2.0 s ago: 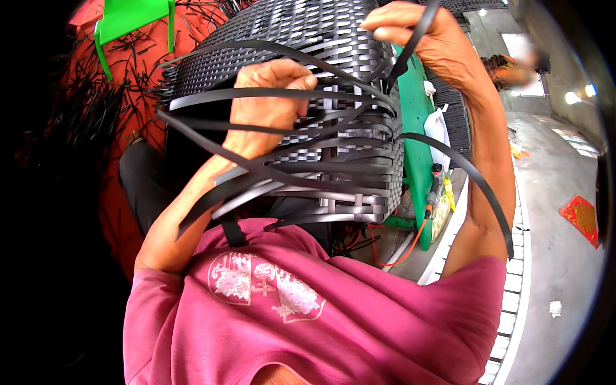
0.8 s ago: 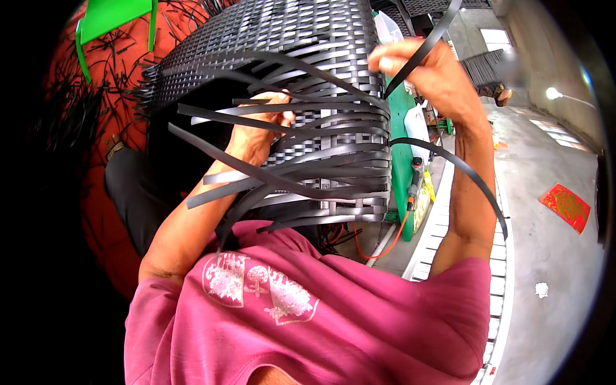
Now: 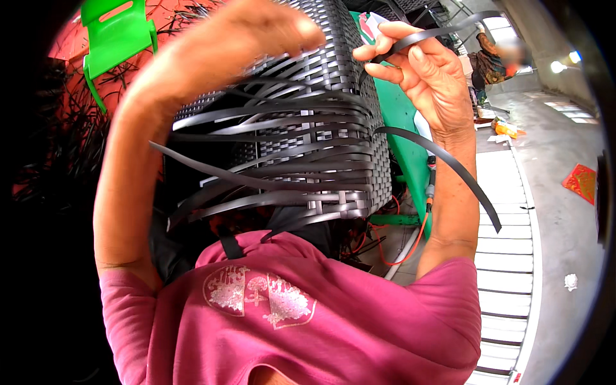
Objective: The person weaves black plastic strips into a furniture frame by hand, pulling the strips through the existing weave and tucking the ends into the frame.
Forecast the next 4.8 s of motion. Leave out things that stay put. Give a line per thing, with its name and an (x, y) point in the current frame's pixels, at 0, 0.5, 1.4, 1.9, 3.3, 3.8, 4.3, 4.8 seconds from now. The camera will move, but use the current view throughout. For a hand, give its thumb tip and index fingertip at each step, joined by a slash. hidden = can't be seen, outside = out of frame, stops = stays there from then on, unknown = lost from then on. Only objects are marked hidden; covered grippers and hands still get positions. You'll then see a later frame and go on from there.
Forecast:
black plastic strip: (414, 38) (391, 68) (394, 72) (410, 78) (362, 95) (357, 97) (354, 99) (328, 93)
left hand: (312, 33)/(309, 45) (324, 113)/(332, 110) (326, 109)/(337, 111) (335, 117)/(322, 103) (338, 112)/(335, 103) (342, 114)/(337, 97) (340, 107)/(339, 102) (312, 89)/(309, 87)
right hand: (415, 45)/(382, 27) (394, 71)/(391, 76) (415, 61)/(429, 67) (425, 40)/(411, 46) (371, 90)/(389, 98) (371, 93)/(392, 88) (369, 93)/(390, 89) (341, 79)/(332, 60)

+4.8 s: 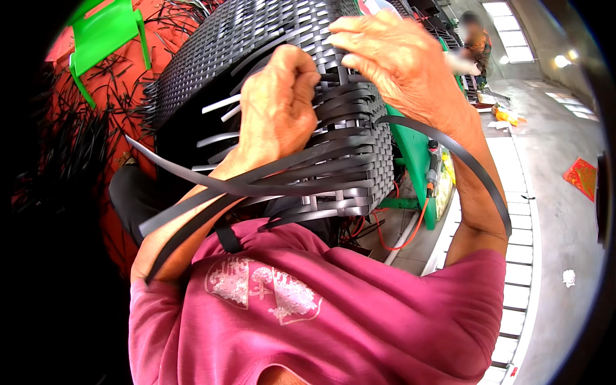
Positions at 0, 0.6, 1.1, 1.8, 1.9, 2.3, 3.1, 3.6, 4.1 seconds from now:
black woven furniture frame: (284, 85) (284, 85) (284, 85) (284, 85) (284, 85) (284, 85) (288, 80) (287, 82) (297, 92)
black plastic strip: (327, 77) (297, 78) (297, 78) (297, 78) (297, 78) hidden hidden hidden hidden
black plastic strip: hidden (317, 85) (310, 95) (315, 88) (315, 90) (301, 95) (307, 80) hidden hidden
left hand: (309, 73)/(306, 70) (321, 107)/(294, 110) (306, 107)/(294, 104) (306, 105)/(295, 104) (306, 105)/(294, 105) (306, 101)/(297, 110) (226, 33)/(227, 26) (313, 73)/(298, 81) (333, 33)/(330, 32)
right hand: (342, 62)/(332, 41) (338, 75)/(344, 71) (323, 77)/(331, 73) (337, 77)/(339, 75) (335, 77)/(336, 76) (313, 85)/(316, 84) (365, 94)/(366, 86) (397, 79)/(377, 68) (356, 45)/(335, 31)

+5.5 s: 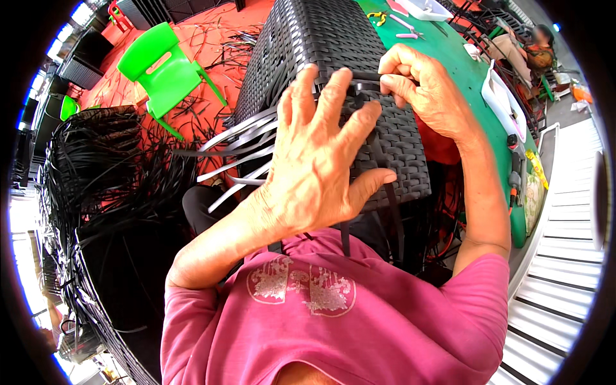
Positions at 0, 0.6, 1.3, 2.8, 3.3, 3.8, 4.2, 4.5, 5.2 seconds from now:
black woven furniture frame: (327, 101) (329, 108) (333, 110) (335, 107) (331, 112) (320, 112) (307, 113) (302, 110) (302, 110)
black plastic strip: (371, 77) (356, 85) (351, 94) (347, 97) (347, 99) (332, 96) (303, 95) (295, 98) hidden
left hand: (380, 172)/(373, 109) (368, 195)/(366, 142) (376, 193)/(376, 144) (395, 194)/(383, 145) (392, 180)/(379, 149) (388, 208)/(388, 161) (394, 211)/(391, 155) (301, 124)/(298, 108) (342, 113)/(340, 96)
right hand: (385, 77)/(380, 77) (370, 91)/(373, 102) (370, 96)/(355, 96) (364, 94)/(354, 98) (353, 96)/(352, 103) (354, 92)/(363, 80) (336, 95)/(324, 88) (280, 24)/(281, 34) (327, 85)/(333, 78)

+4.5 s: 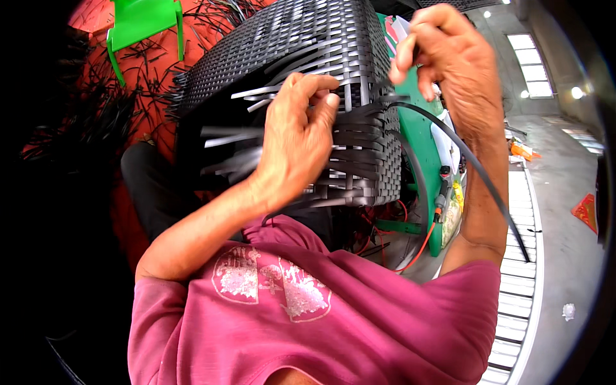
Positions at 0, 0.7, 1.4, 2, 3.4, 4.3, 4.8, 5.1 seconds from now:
black woven furniture frame: (298, 89) (298, 89) (298, 89) (331, 101) (339, 118) (323, 98) (313, 84) (313, 84)
black plastic strip: (472, 159) (472, 159) (442, 171) (495, 117) (502, 150) (440, 115) (410, 110) (409, 117)
left hand: (339, 108)/(337, 92) (354, 111)/(353, 94) (175, 107)/(178, 109) (359, 88)/(362, 82) (398, 95)/(391, 83) (351, 92)/(360, 85) (355, 96)/(366, 92) (355, 99)/(367, 94)
right hand: (410, 31)/(398, 34) (372, 85)/(377, 82) (405, 100)/(393, 85) (419, 85)/(413, 82) (444, 120)/(439, 106) (386, 113)/(388, 120) (371, 101)/(365, 102) (372, 101)/(363, 103)

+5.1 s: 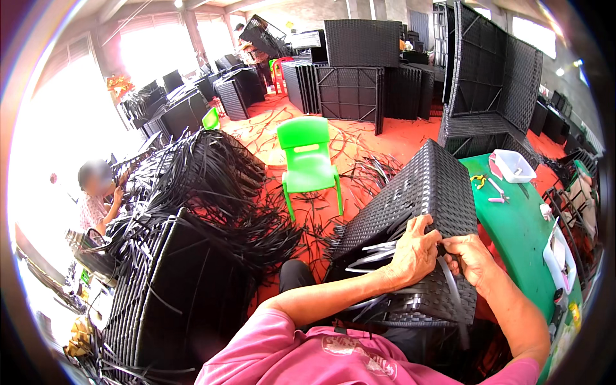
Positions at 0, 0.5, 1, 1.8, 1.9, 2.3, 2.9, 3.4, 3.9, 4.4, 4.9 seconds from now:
left hand: (431, 244)/(438, 238) (433, 242)/(438, 234) (425, 248)/(430, 240) (427, 240)/(428, 234) (424, 239)/(427, 233) (429, 246)/(438, 236) (441, 236)/(437, 233) (435, 234)/(434, 232) (438, 238)/(433, 233) (432, 235)/(433, 225) (436, 219)/(430, 213)
right hand: (447, 244)/(441, 246) (462, 236)/(449, 239) (453, 248)/(441, 244) (452, 248)/(438, 239) (452, 249)/(437, 238) (455, 241)/(450, 241) (450, 235)/(456, 242) (451, 235)/(451, 241) (449, 240)/(453, 242) (457, 238)/(455, 227) (444, 229)/(447, 224)

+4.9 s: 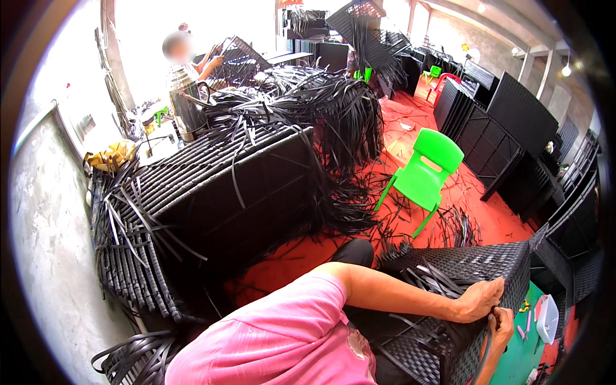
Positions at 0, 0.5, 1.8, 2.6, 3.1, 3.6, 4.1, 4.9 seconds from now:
black plastic strip: hidden hidden hidden (509, 318) (495, 313) (484, 316) (480, 316) (469, 284)
left hand: (494, 301)/(495, 294) (485, 311)/(492, 299) (488, 319)/(489, 315) (462, 314)/(463, 313) (464, 321)/(469, 315) (467, 318)/(470, 320) (472, 316)/(475, 314) (466, 269)/(463, 273)
right hand: (491, 314)/(495, 312) (488, 318)/(492, 321) (493, 320)/(494, 325) (540, 300)/(540, 297) (501, 314)/(499, 316) (492, 316)/(495, 318) (485, 316)/(490, 315) (477, 294)/(475, 295)

